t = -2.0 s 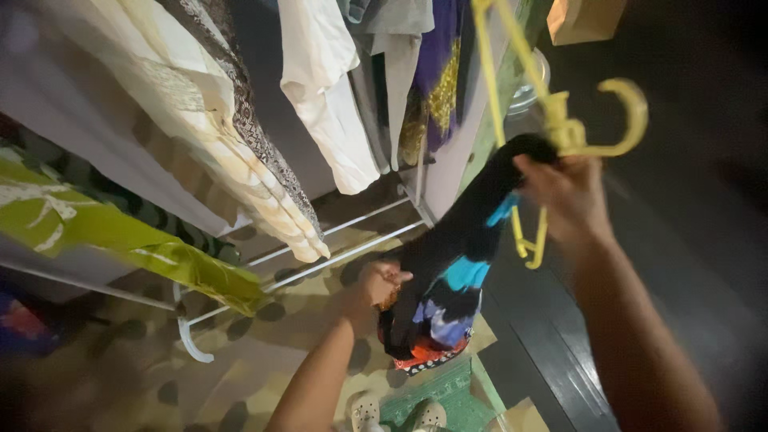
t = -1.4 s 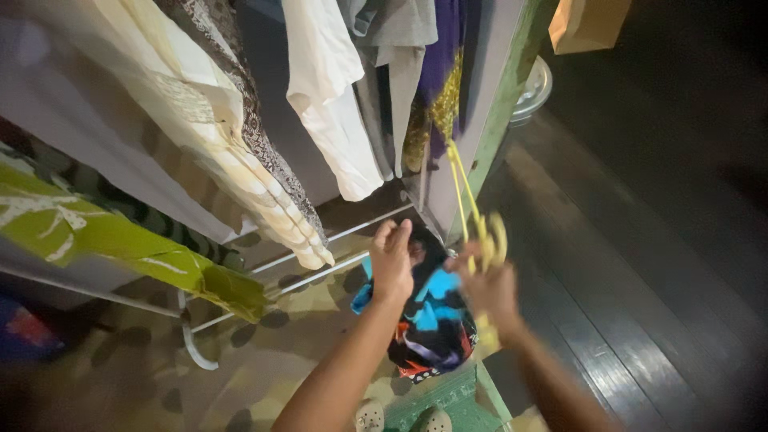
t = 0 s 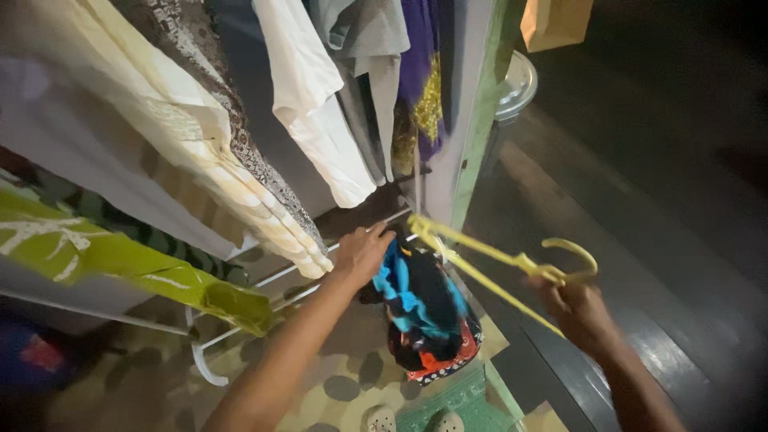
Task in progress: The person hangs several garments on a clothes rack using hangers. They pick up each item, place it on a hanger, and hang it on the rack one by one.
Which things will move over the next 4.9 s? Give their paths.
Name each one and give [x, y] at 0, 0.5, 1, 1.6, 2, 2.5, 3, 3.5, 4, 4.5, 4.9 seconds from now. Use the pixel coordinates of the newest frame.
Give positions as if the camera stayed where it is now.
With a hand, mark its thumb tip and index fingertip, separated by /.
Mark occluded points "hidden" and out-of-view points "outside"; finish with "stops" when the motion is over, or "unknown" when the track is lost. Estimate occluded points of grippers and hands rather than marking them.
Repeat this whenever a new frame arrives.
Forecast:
blue and black tie-dye dress: [420, 300] [433, 310] [435, 313] [442, 329] [432, 319] [437, 317] [435, 297] [446, 299] [452, 308] [439, 307] [422, 305]
pale yellow hanger: [534, 274] [455, 263] [468, 247] [469, 278] [405, 252] [436, 268] [420, 237] [435, 216] [442, 212] [436, 225] [437, 226]
left hand: [373, 254]/[390, 231] [407, 266]/[425, 243] [433, 257]/[442, 250] [429, 283]/[440, 269] [387, 263]/[385, 263] [410, 276]/[407, 271] [380, 261]/[385, 251] [410, 285]/[409, 279] [419, 265]/[412, 260] [421, 256]/[418, 249] [422, 257]/[418, 251]
right hand: [541, 284]/[530, 288] [452, 276]/[464, 286] [475, 308]/[478, 303] [479, 303]/[483, 290] [514, 297]/[510, 293] [470, 283]/[464, 273] [469, 257]/[467, 256] [481, 246]/[479, 244] [483, 246]/[480, 250] [482, 249]/[490, 235] [456, 282]/[460, 287]

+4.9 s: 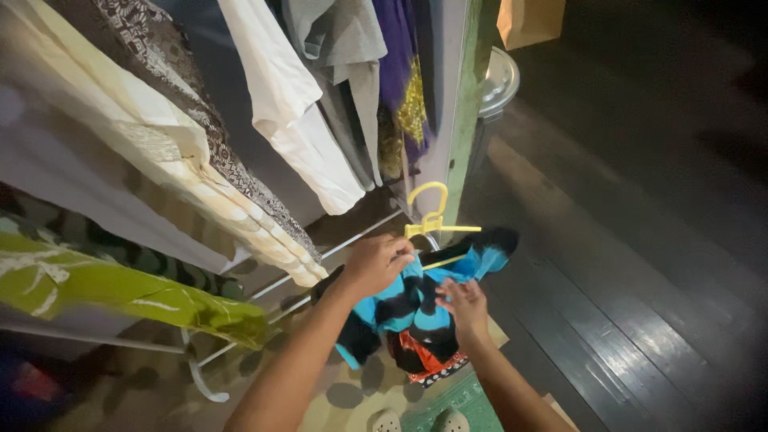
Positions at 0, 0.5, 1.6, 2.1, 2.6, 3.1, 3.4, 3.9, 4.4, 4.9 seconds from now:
blue and black tie-dye dress: [414, 306] [418, 300] [420, 309] [420, 308] [420, 307] [417, 307] [416, 307] [438, 300] [439, 299] [428, 288]
pale yellow hanger: [425, 227] [423, 230] [431, 236] [428, 239] [422, 233] [424, 235] [437, 244] [449, 233] [445, 216] [426, 203]
left hand: [412, 258]/[408, 252] [408, 259]/[406, 254] [421, 265]/[415, 259] [418, 268]/[424, 260] [418, 268]/[421, 254] [414, 270]/[420, 259] [412, 281]/[422, 270] [353, 255]/[355, 244] [370, 235]/[368, 218] [346, 225]/[345, 212]
right hand: [449, 281]/[453, 285] [453, 265]/[446, 259] [428, 263]/[427, 270] [424, 273]/[423, 269] [423, 273]/[424, 266] [426, 272]/[428, 260] [450, 241]/[447, 225] [464, 208]/[460, 210] [459, 195]/[451, 195] [513, 203]/[512, 204]

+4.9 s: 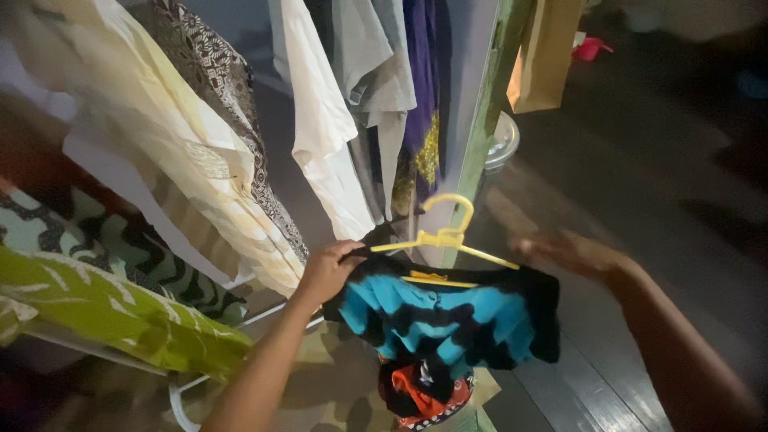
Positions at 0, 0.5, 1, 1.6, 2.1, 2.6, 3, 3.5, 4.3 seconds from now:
blue and black tie-dye dress: [438, 324] [433, 328] [437, 309] [369, 237] [157, 206] [52, 138] [43, 146] [48, 160] [51, 202]
pale yellow hanger: [439, 241] [432, 232] [438, 205] [226, 3] outside outside outside outside outside
lime green patterned dress: [102, 300] [102, 300] [102, 300] [102, 300] [102, 300] outside outside [14, 198] [36, 225]
left hand: [362, 257]/[361, 245] [352, 246]/[354, 234] [348, 227]/[348, 214] [129, 107]/[89, 69] outside outside outside outside outside
right hand: [522, 246]/[519, 248] [539, 282]/[537, 282] [538, 266]/[539, 261] [416, 97]/[413, 65] outside outside outside outside outside

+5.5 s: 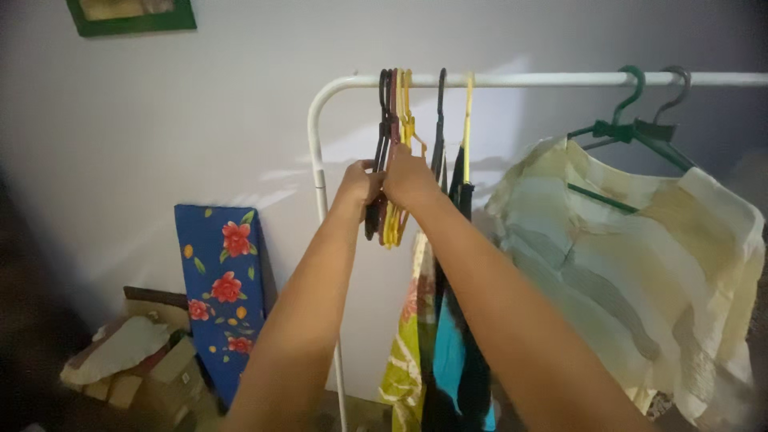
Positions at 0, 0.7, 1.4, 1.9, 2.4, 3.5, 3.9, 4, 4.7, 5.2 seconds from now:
orange-yellow hanger: [409, 134] [399, 128] [609, 148] outside outside outside outside outside outside outside
bunch of empty hangers: [385, 162] [370, 163] [377, 161] [394, 201] hidden hidden hidden hidden hidden hidden
left hand: [388, 174]/[378, 166] [382, 171]/[376, 168] [375, 163]/[354, 151] [441, 259]/[445, 246] outside outside outside outside outside outside
right hand: [390, 175]/[401, 157] [400, 153]/[401, 131] [598, 114]/[591, 78] outside outside outside outside outside outside outside

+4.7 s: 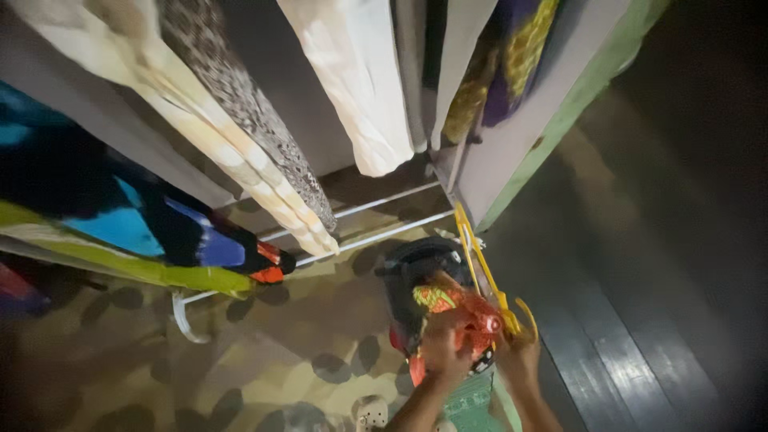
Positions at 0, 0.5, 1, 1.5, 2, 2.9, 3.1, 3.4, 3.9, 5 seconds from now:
orange-yellow hanger: [498, 306] [556, 266] [539, 340] [516, 327] [495, 309] [512, 304] [496, 305] [480, 300] [539, 269] [491, 282]
red and black floral garment: [456, 318] [506, 363] [483, 393] [467, 393] [469, 399] [485, 386] [480, 405] [472, 394] [494, 355] [495, 411]
left hand: [470, 333]/[462, 312] [438, 340]/[443, 326] [479, 299]/[474, 303] [469, 272]/[473, 279] [461, 309]/[458, 310] [447, 312]/[440, 309] [461, 318]/[454, 310] [464, 339]/[459, 325] [456, 367]/[450, 363] [459, 323]/[453, 306]
right hand: [495, 322]/[498, 314] [539, 291]/[535, 295] [510, 356]/[518, 336] [491, 343]/[495, 343] [485, 324]/[489, 347] [501, 320]/[495, 327] [484, 343]/[484, 325] [468, 334]/[471, 322] [516, 293]/[517, 294] [474, 302]/[471, 280]

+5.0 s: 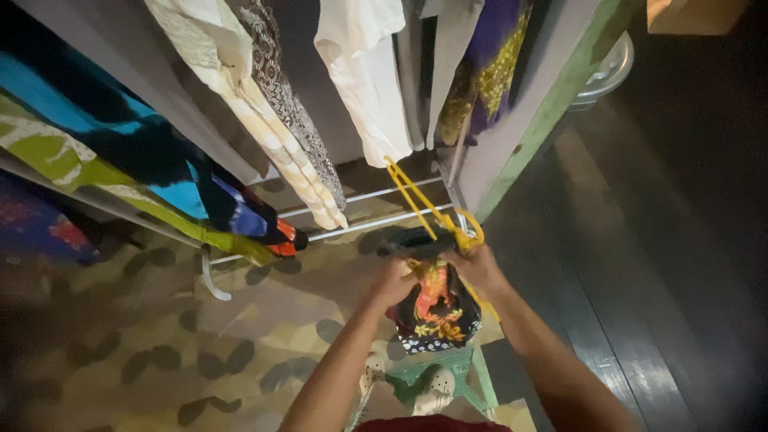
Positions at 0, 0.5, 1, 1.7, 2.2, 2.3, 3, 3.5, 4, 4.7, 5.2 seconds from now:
orange-yellow hanger: [458, 240] [496, 211] [506, 226] [570, 171] [492, 243] [492, 261] [509, 222] [498, 257] [489, 235] [527, 215] [556, 221]
red and black floral garment: [434, 294] [434, 276] [451, 271] [463, 227] [450, 312] [453, 318] [447, 284] [450, 288] [446, 309] [471, 292] [475, 285]
left hand: [431, 268]/[428, 257] [437, 241]/[426, 230] [469, 234]/[465, 222] [454, 323]/[429, 287] [447, 288]/[440, 286] [445, 273]/[439, 278] [439, 310]/[441, 295] [448, 239]/[457, 245] [472, 263]/[468, 245] [473, 262]/[460, 228] [509, 236]/[497, 218]
right hand: [444, 254]/[444, 239] [474, 224]/[480, 224] [470, 251]/[478, 226] [522, 212]/[509, 214] [470, 262]/[479, 259] [474, 281]/[472, 273] [487, 237]/[481, 235] [472, 282]/[473, 262] [472, 269]/[473, 248] [513, 223]/[507, 227] [530, 238]/[526, 231]

